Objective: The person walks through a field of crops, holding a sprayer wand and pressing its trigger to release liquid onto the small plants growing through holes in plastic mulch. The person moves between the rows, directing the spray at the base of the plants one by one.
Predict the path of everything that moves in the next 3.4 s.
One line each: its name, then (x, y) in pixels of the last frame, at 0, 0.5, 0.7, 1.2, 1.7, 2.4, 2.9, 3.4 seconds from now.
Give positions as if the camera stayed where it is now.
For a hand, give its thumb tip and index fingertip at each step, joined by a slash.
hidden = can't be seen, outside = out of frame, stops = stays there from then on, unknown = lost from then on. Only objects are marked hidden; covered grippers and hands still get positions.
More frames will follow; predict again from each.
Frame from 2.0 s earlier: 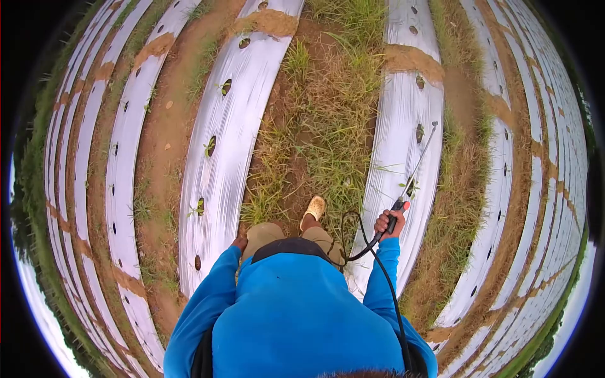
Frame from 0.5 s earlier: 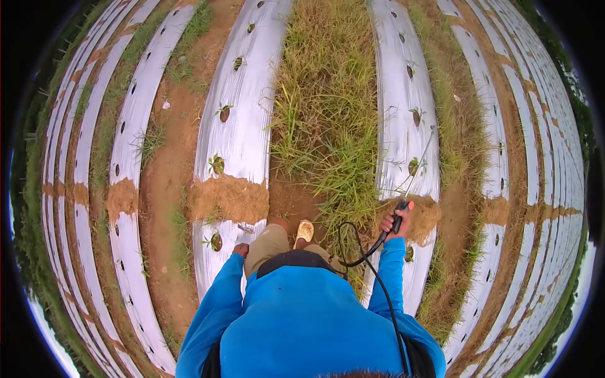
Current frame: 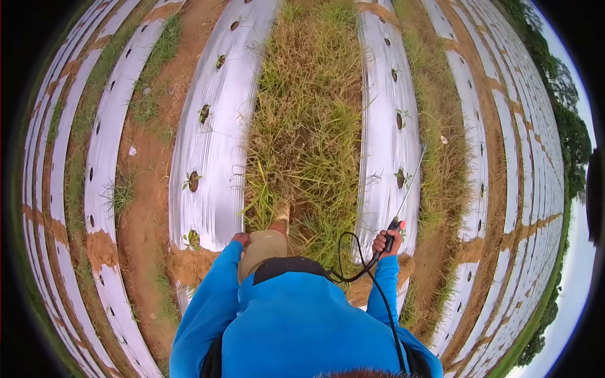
metal sprayer wand with black handle: (404, 202) (404, 84) (393, 46) outside outside outside outside outside
left hand: (248, 235)/(248, 238) (250, 113)/(252, 118) (245, 106)/(246, 109) (257, 32)/(258, 36) (275, 1)/(276, 4) outside outside outside
right hand: (390, 233)/(386, 237) (398, 104)/(394, 108) (386, 61)/(383, 64) outside outside outside outside outside

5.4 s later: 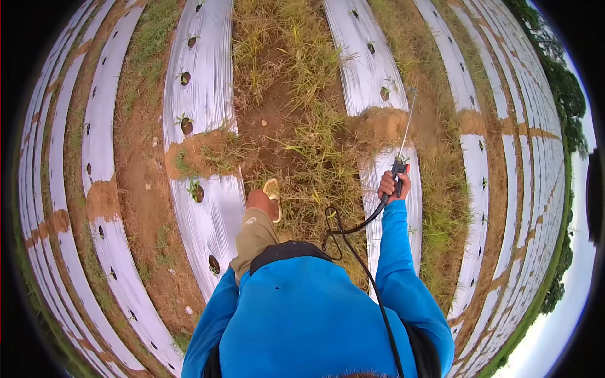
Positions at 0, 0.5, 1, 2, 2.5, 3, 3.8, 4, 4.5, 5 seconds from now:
metal sprayer wand with black handle: (404, 144) (379, 48) outside outside outside outside outside outside outside outside
left hand: (266, 215)/(260, 218) (239, 96)/(241, 101) (243, 44)/(244, 47) outside outside outside outside outside outside outside
right hand: (401, 174)/(394, 177) (383, 74)/(377, 77) outside/(350, 1) outside outside outside outside outside outside outside

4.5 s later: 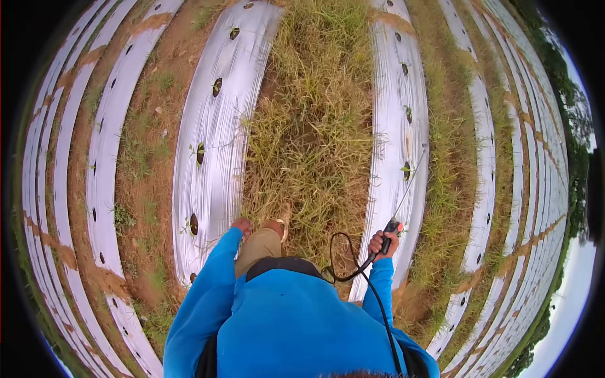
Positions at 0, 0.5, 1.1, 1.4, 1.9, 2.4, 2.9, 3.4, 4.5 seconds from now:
metal sprayer wand with black handle: (404, 199) (403, 70) (402, 4) outside outside outside outside outside outside
left hand: (248, 221)/(250, 223) (235, 130)/(238, 135) (271, 43)/(272, 47) (282, 27)/(281, 32) outside outside outside outside outside
right hand: (388, 232)/(382, 235) (392, 91)/(388, 94) (397, 15)/(394, 17) outside outside outside outside outside outside

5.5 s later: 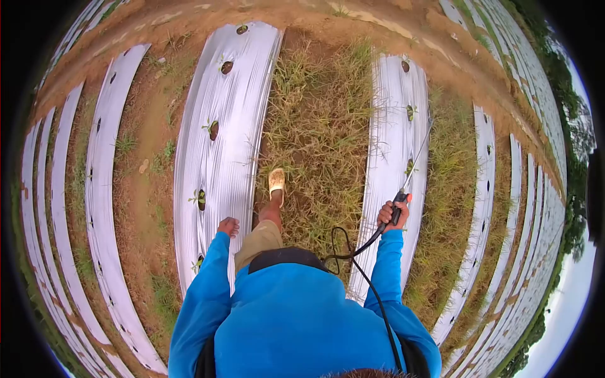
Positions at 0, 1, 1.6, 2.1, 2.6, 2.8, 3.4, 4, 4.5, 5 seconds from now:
metal sprayer wand with black handle: (410, 173) (396, 32) (311, 0) (268, 20) (227, 43) (196, 68) (142, 134) (100, 146) (109, 187) (94, 213)
left hand: (233, 220)/(237, 223) (247, 124)/(250, 129) (260, 42)/(263, 46) (260, 91)/(266, 94) (293, 93)/(297, 96) (311, 110)/(313, 107) (274, 143)/(275, 142) (193, 79)/(196, 75) (152, 133)/(154, 130) (133, 198)/(135, 193)
right hand: (398, 202)/(392, 206) (395, 45)/(392, 49) (351, 11)/(352, 14) outside (260, 3)/(261, 3) (225, 24)/(228, 24) (142, 72)/(146, 73) (92, 102)/(95, 103) (74, 151)/(75, 157) (56, 201)/(59, 207)

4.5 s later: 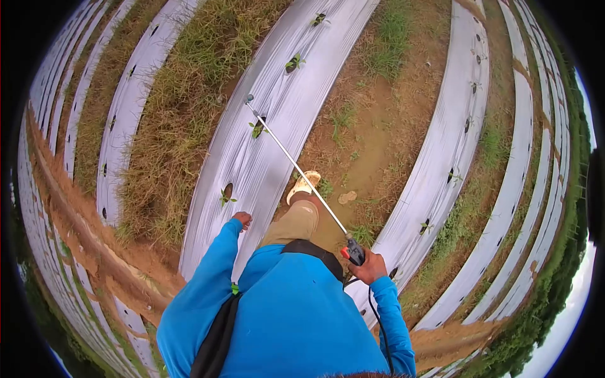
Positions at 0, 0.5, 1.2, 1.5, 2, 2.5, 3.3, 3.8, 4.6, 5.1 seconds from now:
metal sprayer wand with black handle: (307, 180) (371, 163) (429, 60) (426, 20) outside outside outside hidden hidden hidden
left hand: (250, 217)/(250, 219) (300, 155)/(300, 160) (406, 102)/(402, 107) (403, 85)/(402, 91) outside outside outside outside outside unknown
right hand: (353, 267)/(363, 258) (445, 223)/(449, 212) (472, 104)/(469, 103) (470, 59)/(467, 62) (467, 13)/(467, 16) outside outside unknown

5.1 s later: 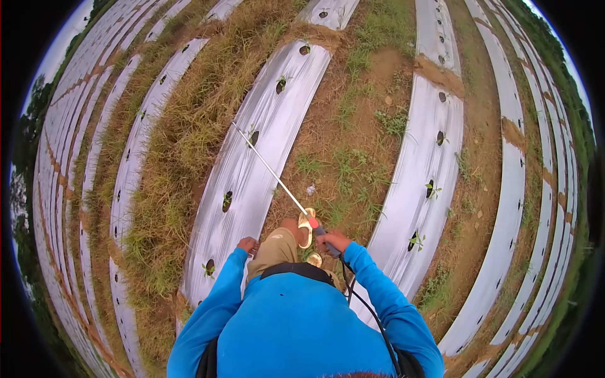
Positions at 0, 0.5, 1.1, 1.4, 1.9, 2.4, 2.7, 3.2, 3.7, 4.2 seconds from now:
metal sprayer wand with black handle: (284, 186) (333, 67) (373, 4) outside outside outside outside outside outside outside
left hand: (255, 242)/(257, 244) (318, 119)/(318, 124) (336, 63)/(334, 67) (348, 42)/(344, 47) outside outside outside outside outside outside
right hand: (318, 240)/(320, 243) (371, 103)/(373, 108) (396, 22)/(397, 28) (396, 10)/(397, 14) outside outside outside outside outside outside

